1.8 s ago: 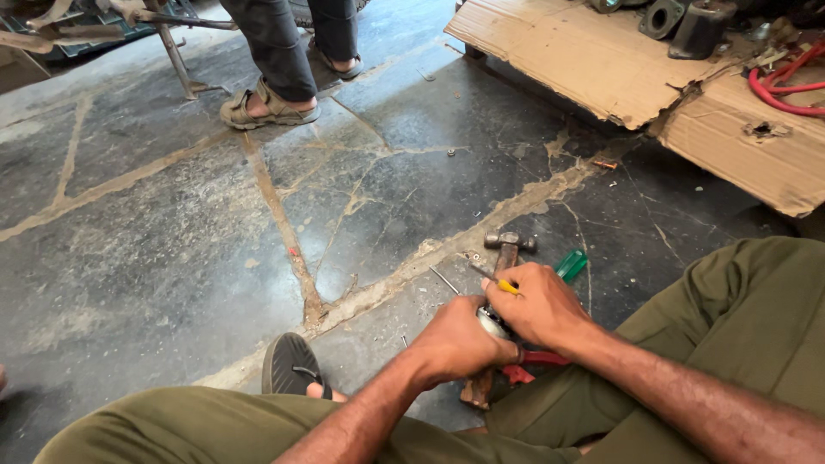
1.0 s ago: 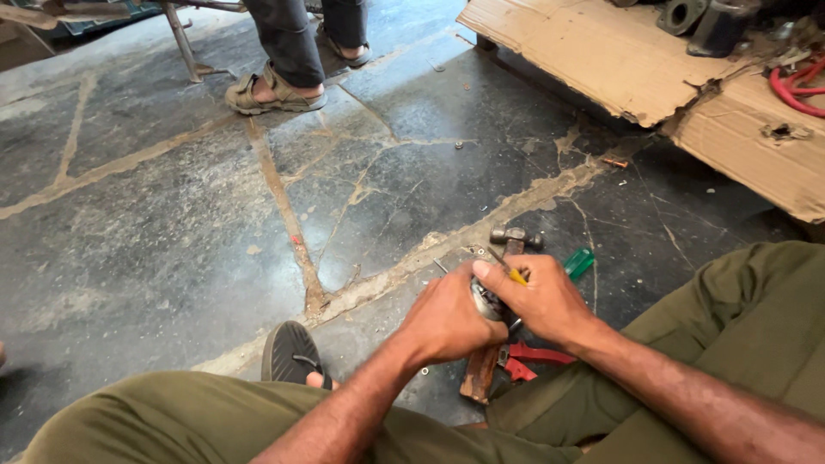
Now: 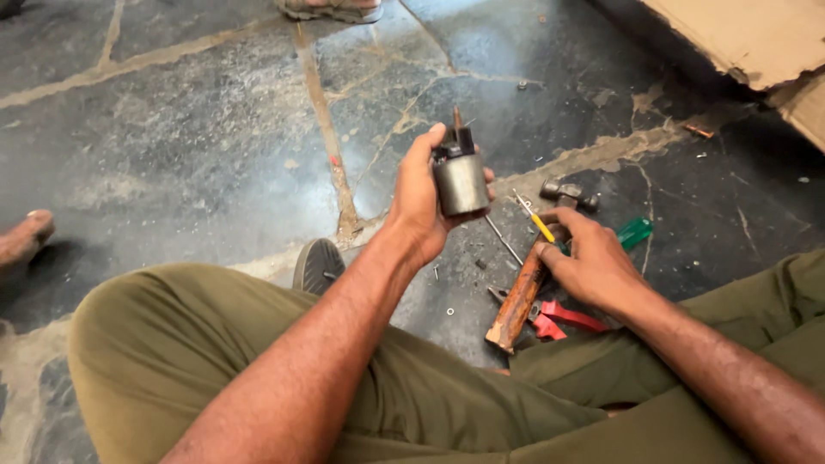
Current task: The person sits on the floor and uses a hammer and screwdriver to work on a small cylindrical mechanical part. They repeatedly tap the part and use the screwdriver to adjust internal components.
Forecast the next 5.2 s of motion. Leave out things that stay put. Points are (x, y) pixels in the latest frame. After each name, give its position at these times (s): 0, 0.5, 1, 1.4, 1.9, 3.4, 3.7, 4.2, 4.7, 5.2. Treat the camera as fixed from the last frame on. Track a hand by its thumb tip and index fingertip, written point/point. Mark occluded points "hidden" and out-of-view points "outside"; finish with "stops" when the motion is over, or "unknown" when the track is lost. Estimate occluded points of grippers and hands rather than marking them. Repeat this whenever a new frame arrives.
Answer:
cylindrical metal solenoid: (460, 180) (450, 181) (462, 198) (474, 211) (488, 207) (489, 238) (490, 251) (492, 253) (514, 225) (516, 232)
green screwdriver with yellow sleeve: (548, 233) (530, 212) (529, 207) (548, 213) (551, 223) (548, 234) (540, 241) (550, 242) (564, 234) (560, 237)
left hand: (441, 133)/(473, 155) (423, 126)/(458, 152) (424, 132)/(473, 184) (477, 144)/(461, 197) (504, 157)/(469, 191) (510, 191)/(510, 225) (527, 210)/(512, 238) (533, 210)/(521, 241) (548, 234)/(538, 224) (536, 244)/(557, 234)
right hand: (541, 251)/(546, 222) (533, 232)/(531, 200) (542, 232)/(531, 199) (553, 234)/(548, 207) (552, 240)/(545, 214) (546, 247)/(552, 226) (543, 245)/(553, 239) (548, 258)/(548, 242) (567, 241)/(568, 241) (568, 248)/(556, 264)

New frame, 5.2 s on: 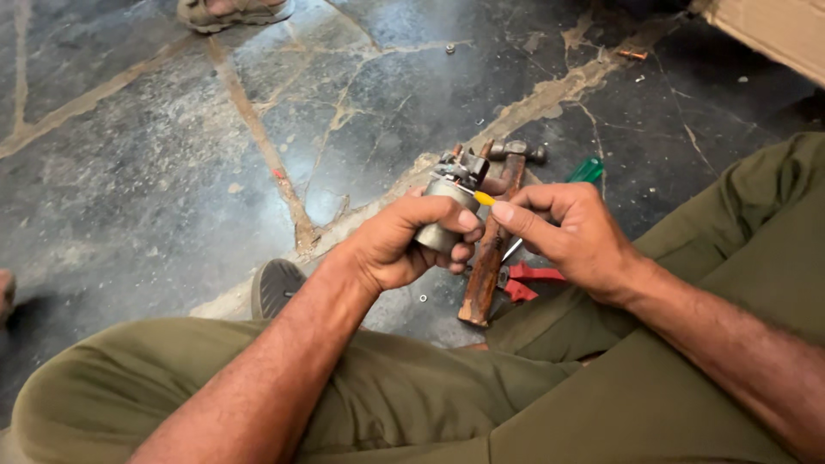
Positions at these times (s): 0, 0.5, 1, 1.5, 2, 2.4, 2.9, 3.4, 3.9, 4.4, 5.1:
cylindrical metal solenoid: (446, 210) (448, 210) (447, 211) (452, 204) (457, 198) (466, 193) (449, 199) (449, 217) (454, 219) (432, 191) (473, 203)
green screwdriver with yellow sleeve: (494, 204) (493, 202) (480, 214) (487, 222) (491, 223) (493, 222) (488, 203) (494, 202) (480, 198) (532, 179) (507, 181)
left hand: (466, 219)/(489, 203) (466, 215)/(491, 201) (473, 236)/(470, 231) (482, 231)/(422, 184) (467, 223)/(419, 159) (480, 218)/(433, 158) (481, 224)/(487, 212) (483, 197)/(486, 213) (477, 157)/(487, 208) (441, 148)/(450, 169) (501, 239)/(455, 157)
right hand: (502, 214)/(497, 232) (505, 205)/(498, 230) (490, 212)/(494, 247) (494, 212)/(496, 243) (497, 208)/(494, 239) (500, 203)/(491, 235) (499, 208)/(493, 233) (495, 201)/(489, 233) (494, 193)/(494, 235) (503, 187)/(520, 198) (469, 208)/(469, 197)

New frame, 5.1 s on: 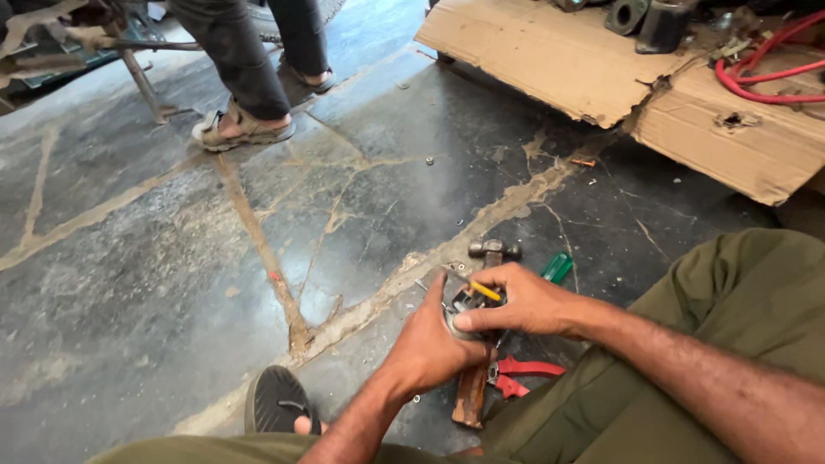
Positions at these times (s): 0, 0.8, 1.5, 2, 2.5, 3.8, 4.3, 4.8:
green screwdriver with yellow sleeve: (494, 295) (507, 283) (503, 292) (495, 279) (506, 280) (499, 284) (502, 281) (505, 279)
left hand: (493, 352)/(445, 272) (501, 343)/(496, 328) (477, 337)/(440, 323) (471, 341)/(443, 315) (477, 338)/(436, 320) (473, 344)/(439, 321) (487, 351)/(451, 325) (481, 347)/(438, 326)
right hand: (462, 322)/(460, 309) (477, 297)/(472, 299) (471, 299)/(483, 292) (476, 283)/(484, 311) (472, 287)/(483, 301) (469, 319)/(478, 296) (480, 306)/(477, 304) (476, 300)/(471, 294)

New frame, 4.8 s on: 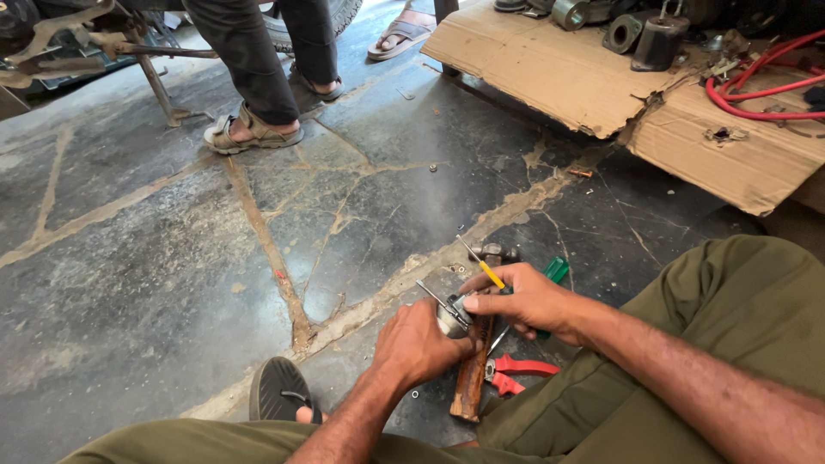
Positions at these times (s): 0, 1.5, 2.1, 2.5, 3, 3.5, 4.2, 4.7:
green screwdriver with yellow sleeve: (498, 281) (490, 292) (486, 294) (504, 271) (502, 272) (495, 276) (487, 281) (495, 289)
left hand: (475, 347)/(433, 328) (480, 358)/(437, 337) (477, 356)/(435, 337) (475, 352)/(434, 332) (475, 349)/(433, 328) (474, 351)/(444, 303) (463, 347)/(454, 305) (453, 346)/(447, 299)
right hand: (469, 302)/(465, 296) (467, 316)/(474, 306) (461, 313)/(466, 306) (471, 279)/(480, 290) (478, 287)/(483, 289) (477, 289)/(480, 298) (467, 292)/(476, 308) (485, 301)/(491, 288)

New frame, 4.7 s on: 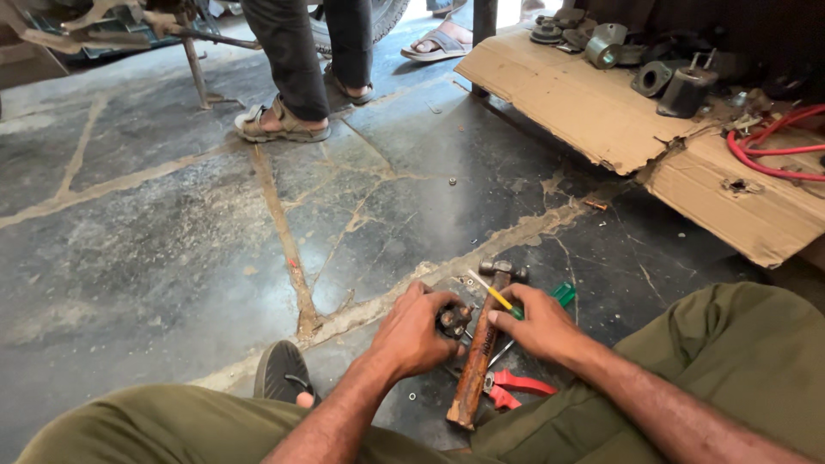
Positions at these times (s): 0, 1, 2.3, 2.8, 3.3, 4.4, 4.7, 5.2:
cylindrical metal solenoid: (451, 321) (430, 318) hidden hidden (440, 331) (484, 315) (489, 304) (583, 251)
green screwdriver with yellow sleeve: (505, 304) (504, 317) (510, 323) stops
left hand: (459, 353)/(458, 307) (434, 337)/(428, 300) (424, 335)/(431, 305) (435, 340)/(428, 298) (441, 336)/(420, 286) (478, 324)/(453, 295) (289, 225)/(356, 218) (269, 227)/(324, 240)
right hand: (493, 315)/(499, 304) (509, 337)/(513, 297) (517, 114)/(563, 29) (482, 265)/(501, 243) (465, 383)/(458, 298) (488, 347)/(479, 296) (488, 330)/(487, 281) (584, 234)/(560, 254)

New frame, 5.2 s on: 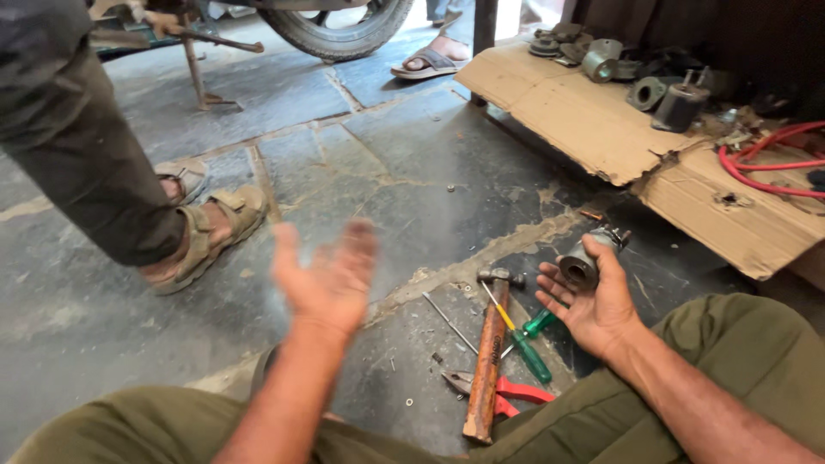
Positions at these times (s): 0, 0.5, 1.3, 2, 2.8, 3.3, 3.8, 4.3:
cylindrical metal solenoid: (586, 262) (479, 322) (475, 319) (456, 319) (406, 313) (407, 314) (421, 312) (416, 311)
green screwdriver with yellow sleeve: (511, 326) hidden hidden (519, 316) (527, 306) (552, 316) (551, 312) (506, 277)
left hand: (278, 219)/(330, 236) (504, 309)/(493, 294) (505, 335)/(476, 291) (475, 272)/(458, 283) (387, 279)/(400, 289) (391, 279)/(412, 290) (415, 274)/(430, 290) (443, 297)/(418, 292)
right hand: (588, 244)/(563, 264) (481, 338)/(476, 298) (487, 295)/(484, 306) (491, 316)/(504, 293) (523, 309)/(526, 276) (546, 295)/(536, 297) (549, 292)/(536, 298) (505, 283)/(500, 261)

